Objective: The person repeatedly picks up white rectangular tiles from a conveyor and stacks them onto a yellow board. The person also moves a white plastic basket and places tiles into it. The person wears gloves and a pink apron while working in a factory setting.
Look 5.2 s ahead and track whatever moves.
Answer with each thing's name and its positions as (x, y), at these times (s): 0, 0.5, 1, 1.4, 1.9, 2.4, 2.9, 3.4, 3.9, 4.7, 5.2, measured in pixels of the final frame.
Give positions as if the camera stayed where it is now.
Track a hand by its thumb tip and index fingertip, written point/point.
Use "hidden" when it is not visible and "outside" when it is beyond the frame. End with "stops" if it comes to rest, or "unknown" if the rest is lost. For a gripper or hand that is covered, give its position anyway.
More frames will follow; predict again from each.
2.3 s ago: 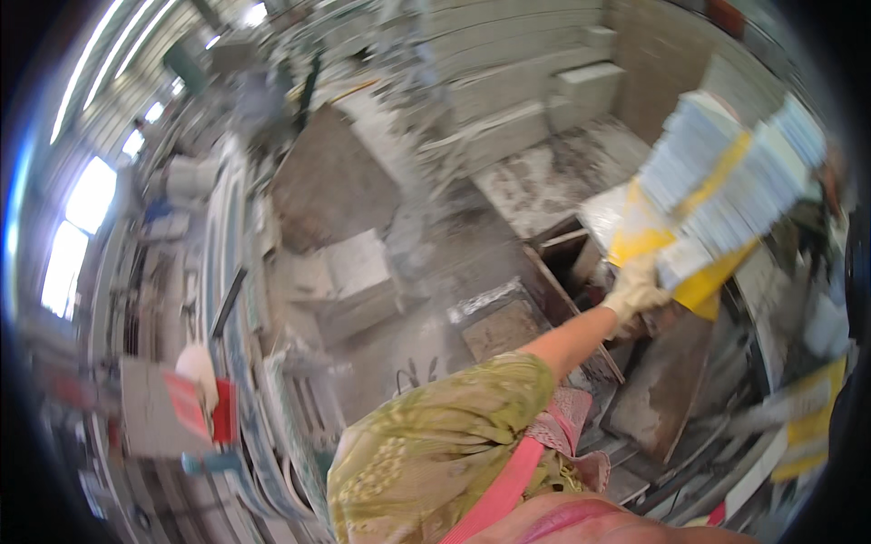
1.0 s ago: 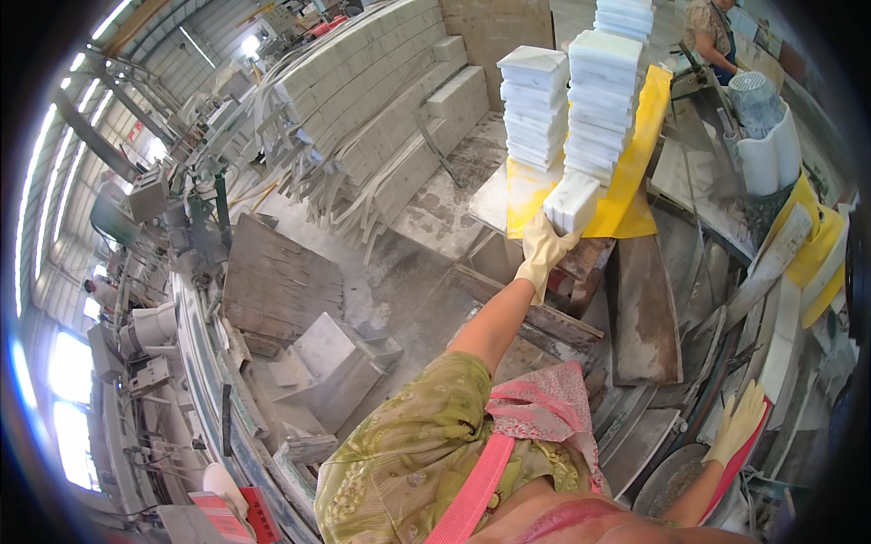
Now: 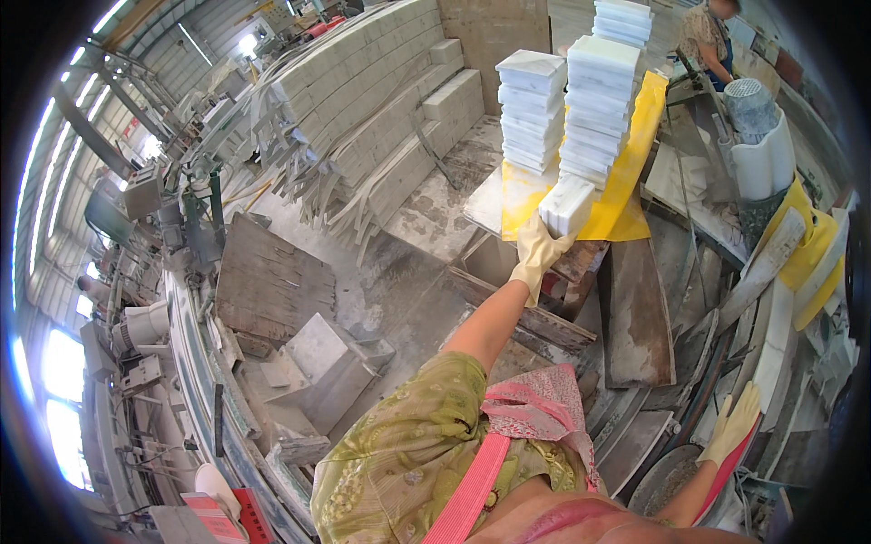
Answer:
white marble tiles, first bunch: (772, 370) (772, 370) (772, 370) (772, 370) (772, 370) (772, 370) (772, 370) (762, 414) (765, 403) (777, 354) (614, 229)
left hand: (576, 230)/(547, 206) (575, 230)/(548, 206) (575, 229)/(547, 206) (574, 231)/(550, 208) (580, 232)/(554, 201) (565, 228)/(544, 198) (569, 228)/(539, 193) (556, 224)/(528, 193) (564, 229)/(538, 194) (577, 238)/(544, 214) (581, 244)/(551, 215)

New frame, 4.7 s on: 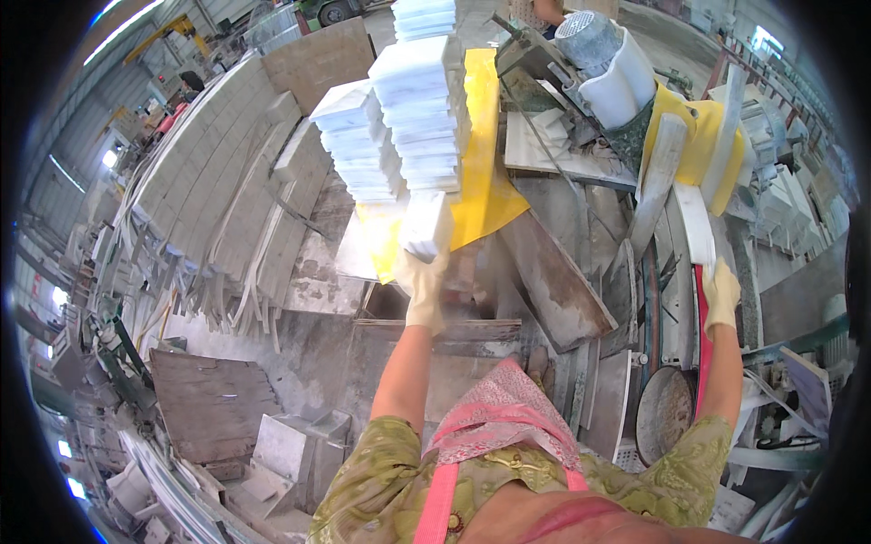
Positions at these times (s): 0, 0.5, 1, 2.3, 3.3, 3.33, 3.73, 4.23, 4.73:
white marble tiles, first bunch: (704, 250) (473, 223) (432, 221) hidden hidden hidden hidden hidden hidden
white marble tiles, second bunch: hidden (700, 241) (700, 241) (701, 246) (708, 319) (708, 322) (703, 326) (698, 324) (702, 332)
left hand: (448, 243)/(408, 234) (455, 247)/(416, 232) (441, 256)/(403, 227) (424, 248)/(375, 227) (428, 241)/(378, 231) (429, 241)/(378, 230) (436, 238)/(382, 227) stops
right hand: (702, 266)/(712, 260) (480, 205)/(481, 213) (425, 229)/(438, 217) (672, 210)/(690, 210) (679, 270)/(696, 258) (679, 273)/(696, 262) (679, 277)/(701, 273) (692, 312)/(699, 286) (691, 370)/(707, 336)

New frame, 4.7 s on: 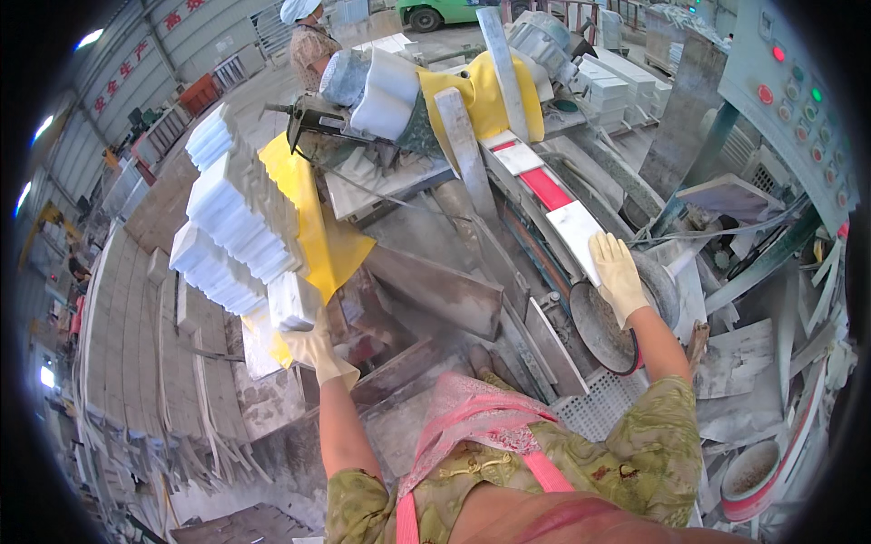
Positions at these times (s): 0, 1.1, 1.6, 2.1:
white marble tiles, second bunch: (582, 238) (548, 197) (316, 278) (297, 277)
left hand: (320, 309)/(278, 324) (324, 304)/(287, 321) (332, 302)/(296, 319) (333, 335)/(308, 333)
right hand: (603, 273)/(595, 238) (553, 208)/(562, 199) (325, 276)/(335, 276) (312, 304)/(322, 283)

